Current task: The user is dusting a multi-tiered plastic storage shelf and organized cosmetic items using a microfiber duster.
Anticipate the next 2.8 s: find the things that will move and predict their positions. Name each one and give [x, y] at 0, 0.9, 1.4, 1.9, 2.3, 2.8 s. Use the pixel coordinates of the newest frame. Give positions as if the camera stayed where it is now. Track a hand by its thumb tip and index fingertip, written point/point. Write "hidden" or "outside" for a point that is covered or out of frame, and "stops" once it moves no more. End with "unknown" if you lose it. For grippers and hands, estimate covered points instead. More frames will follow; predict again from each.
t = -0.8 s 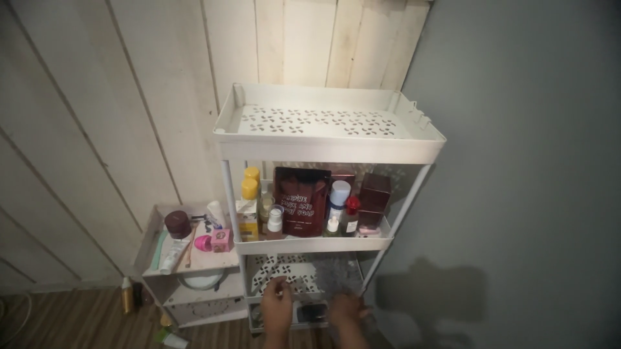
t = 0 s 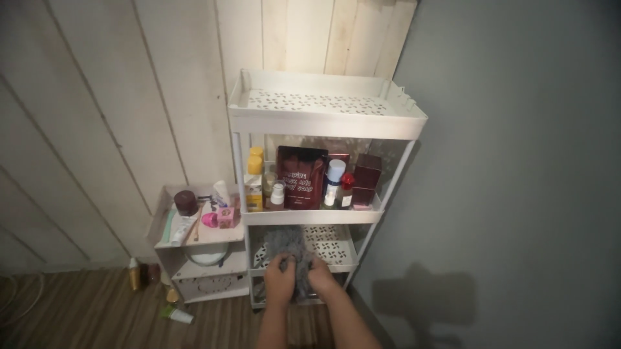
gray fluffy microfiber duster: [288, 251] [293, 247] [296, 240] [302, 240] [309, 244] [302, 243]
left hand: [292, 257]/[287, 254] [268, 261]/[267, 260] [267, 266]/[267, 261] [265, 267]/[266, 264] [268, 259]/[266, 253] [267, 253]/[263, 246]
right hand: [303, 269]/[296, 256] [297, 263]/[301, 259] [299, 249]/[303, 246] [306, 254]/[309, 256] [302, 253]/[313, 242] [295, 251]/[304, 242]

